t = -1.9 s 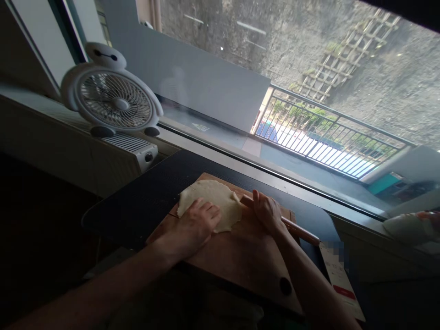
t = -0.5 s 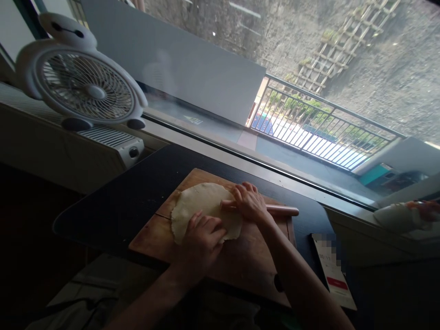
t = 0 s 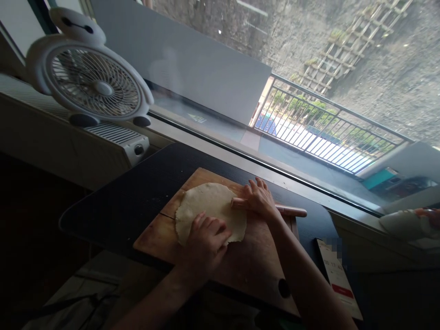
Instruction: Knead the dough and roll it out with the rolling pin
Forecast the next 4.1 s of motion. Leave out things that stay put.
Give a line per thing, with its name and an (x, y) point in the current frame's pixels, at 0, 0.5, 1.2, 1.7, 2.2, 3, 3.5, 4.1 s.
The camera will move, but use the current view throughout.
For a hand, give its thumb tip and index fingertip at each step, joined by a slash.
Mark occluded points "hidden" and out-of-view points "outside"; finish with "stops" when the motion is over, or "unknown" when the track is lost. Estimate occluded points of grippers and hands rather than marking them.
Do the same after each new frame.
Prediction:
wooden rolling pin: (269, 208) (271, 211) (271, 208) (272, 208) (274, 219) (278, 218) (272, 221) (273, 220)
left hand: (224, 241)/(234, 237) (225, 241)/(233, 238) (225, 241)/(234, 236) (224, 242)/(234, 236) (225, 240)/(233, 235) (215, 243)/(229, 240) stops
right hand: (248, 189)/(249, 184) (246, 187)/(248, 184) (238, 189)/(237, 187) (241, 185)/(241, 184) (245, 209)/(243, 199) (251, 193)/(250, 198) (241, 203)/(238, 194) (245, 205)/(243, 197)

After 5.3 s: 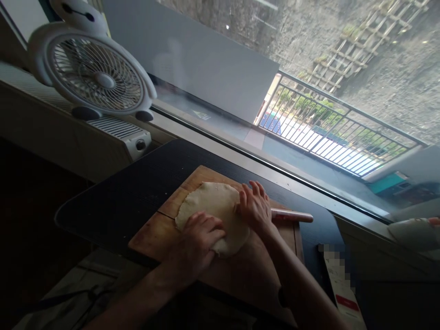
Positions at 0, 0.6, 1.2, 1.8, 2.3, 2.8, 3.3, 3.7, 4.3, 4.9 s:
flat round dough sheet: (213, 217) (217, 217) (215, 217) (214, 220) (214, 219) (210, 206) (217, 221) stops
wooden rolling pin: (274, 214) (288, 221) (278, 227) (279, 231) (279, 229) (281, 216) (286, 232) (279, 230) (281, 234) (282, 235)
left hand: (211, 241)/(227, 235) (234, 242)/(241, 241) (222, 253)/(229, 251) (220, 252)/(232, 249) (222, 252)/(232, 249) (212, 232)/(220, 228) (231, 255)/(237, 255) stops
right hand: (244, 194)/(244, 188) (266, 192)/(262, 210) (238, 198)/(238, 190) (241, 209)/(242, 198) (246, 205)/(244, 196) (254, 187)/(251, 196) (257, 198)/(254, 204) (250, 210)/(248, 197) (253, 225)/(251, 208) (254, 222)/(250, 208)

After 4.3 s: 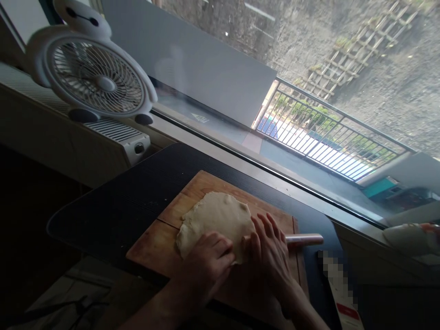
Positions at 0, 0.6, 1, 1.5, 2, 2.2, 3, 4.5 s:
flat round dough sheet: (216, 228) (215, 229) (213, 216) (218, 224) (220, 226) (217, 227) (221, 230) (221, 230)
wooden rolling pin: (283, 240) (284, 241) (278, 220) (282, 220) (281, 218) (284, 226) (220, 212) (215, 233)
left hand: (231, 262)/(240, 260) (232, 262)/(240, 260) (212, 240)/(222, 236) (223, 259)/(237, 257) (245, 231)/(249, 222) (251, 223)/(257, 215) (217, 201)/(219, 189) (195, 243)/(203, 214)
right hand: (254, 231)/(252, 213) (255, 228)/(251, 213) (254, 199)/(251, 205) (259, 194)/(255, 195) (271, 198)/(264, 194) (294, 227)/(289, 223) (248, 202)/(246, 204) (237, 254)/(239, 229)

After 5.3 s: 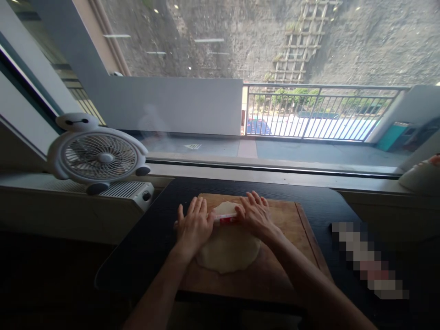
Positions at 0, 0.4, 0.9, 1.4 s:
wooden rolling pin: (221, 220) (223, 236) (220, 232) (221, 231)
left hand: (212, 212)/(206, 201) (209, 243)/(208, 222) (211, 237)/(210, 220) (211, 239)/(211, 220)
right hand: (238, 208)/(241, 199) (244, 244)/(242, 223) (244, 239)/(242, 219) (245, 238)/(243, 219)

